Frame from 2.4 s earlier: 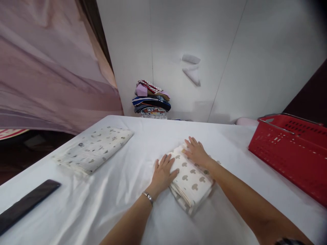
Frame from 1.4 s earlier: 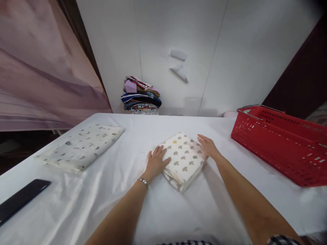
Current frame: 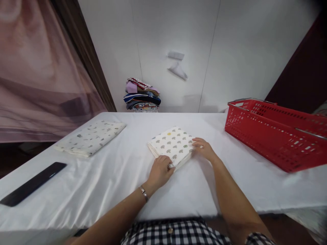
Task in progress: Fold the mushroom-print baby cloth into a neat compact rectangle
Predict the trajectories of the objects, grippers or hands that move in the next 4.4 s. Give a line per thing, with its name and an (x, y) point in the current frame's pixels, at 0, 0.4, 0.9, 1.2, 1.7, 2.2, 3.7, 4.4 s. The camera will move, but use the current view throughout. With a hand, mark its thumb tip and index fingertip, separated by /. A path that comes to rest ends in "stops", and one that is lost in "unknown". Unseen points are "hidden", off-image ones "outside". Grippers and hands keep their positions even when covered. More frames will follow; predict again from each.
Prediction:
left hand: (173, 168)/(172, 165) (174, 165)/(174, 166) (174, 170)/(176, 169) (153, 153)/(154, 151) (148, 145)/(151, 143) (147, 145)/(150, 143) (163, 151)/(162, 144) (163, 152)/(162, 144)
right hand: (196, 147)/(192, 145) (191, 153)/(187, 153) (180, 159)/(174, 156) (171, 172)/(166, 165) (171, 170)/(167, 164) (172, 171)/(168, 167) (173, 174)/(166, 168) (173, 175)/(166, 168)

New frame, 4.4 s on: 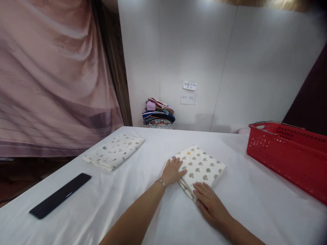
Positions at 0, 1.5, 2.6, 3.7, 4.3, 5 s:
left hand: (186, 172)/(183, 162) (174, 161)/(167, 153) (168, 179)/(169, 177) (170, 182)/(171, 183) (174, 182)/(171, 185) (176, 177)/(175, 180)
right hand: (200, 202)/(192, 191) (211, 168)/(216, 168) (195, 173)/(192, 170) (184, 188)/(180, 186) (182, 190)/(179, 189) (185, 181)/(179, 177)

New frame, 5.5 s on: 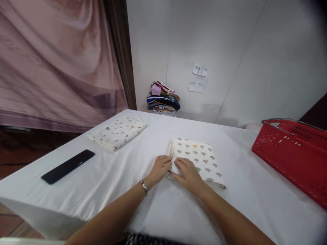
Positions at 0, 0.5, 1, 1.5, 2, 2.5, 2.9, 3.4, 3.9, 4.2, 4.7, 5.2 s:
left hand: (170, 162)/(176, 162) (169, 162)/(173, 159) (167, 163)/(168, 151) (174, 139)/(174, 140) (169, 131)/(172, 136) (173, 131)/(175, 136) (176, 139)/(172, 137) (175, 139)/(174, 140) (185, 148)/(185, 143) (183, 144)/(184, 141) (170, 151)/(168, 155) (174, 153)/(170, 154)
right hand: (174, 174)/(173, 164) (170, 172)/(170, 161) (169, 173)/(170, 166) (169, 173)/(171, 171) (168, 174)/(170, 174) (169, 174)/(170, 175) (168, 174)/(167, 173) (167, 176)/(164, 172) (167, 176)/(165, 173) (167, 177)/(165, 173) (171, 178)/(166, 171) (173, 184)/(168, 178)

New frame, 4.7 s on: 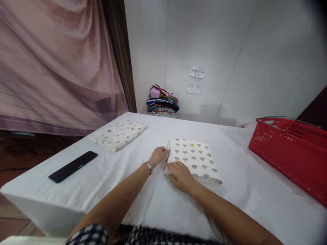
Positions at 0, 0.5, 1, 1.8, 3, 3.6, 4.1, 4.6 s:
white mushroom-print baby cloth: (191, 159) (192, 159) (191, 159) (188, 160) (189, 158) (191, 159) (191, 159) (195, 153)
left hand: (169, 150)/(167, 154) (173, 152)/(170, 153) (173, 151)/(170, 154) (173, 140)/(170, 145) (184, 155)/(179, 147) (174, 148)/(170, 144) (173, 149)/(167, 145) (181, 147)/(174, 143)
right hand: (170, 175)/(165, 169) (172, 181)/(167, 175) (181, 167)/(176, 158) (195, 153)/(197, 148) (195, 151)/(197, 146) (209, 155)/(214, 151) (206, 151)/(211, 148) (207, 144)/(207, 139)

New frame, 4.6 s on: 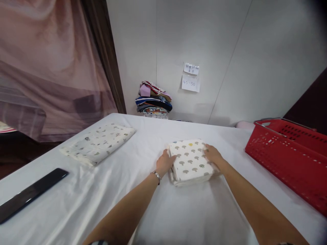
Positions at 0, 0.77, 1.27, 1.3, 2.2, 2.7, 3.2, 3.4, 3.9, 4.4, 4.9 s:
left hand: (175, 156)/(167, 150) (171, 158)/(168, 155) (169, 159)/(171, 159) (169, 159)/(171, 159) unknown
right hand: (203, 150)/(203, 144) (176, 149)/(173, 147) (178, 182)/(175, 170) (179, 181)/(175, 170) (186, 166)/(183, 169) (186, 167)/(182, 162) (183, 172)/(178, 166) (181, 174)/(178, 168) (181, 181)/(175, 172) (179, 182)/(174, 172) (179, 181)/(174, 172)

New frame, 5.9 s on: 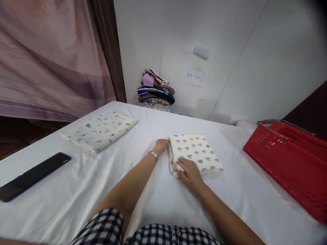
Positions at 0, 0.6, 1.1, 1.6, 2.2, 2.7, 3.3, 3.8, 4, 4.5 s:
left hand: (169, 140)/(167, 144) (174, 159)/(171, 163) (173, 160)/(172, 161) (176, 159)/(173, 163) (171, 161)/(170, 164) (172, 156)/(172, 158) (171, 152)/(170, 154) stops
right hand: (180, 170)/(175, 162) (184, 163)/(179, 158) (186, 160)/(182, 157) (184, 164)/(180, 157) (205, 151)/(205, 145) (207, 151)/(208, 147) (206, 148)/(209, 145) (194, 145)/(193, 138) (181, 143)/(181, 136) (174, 143)/(173, 137)

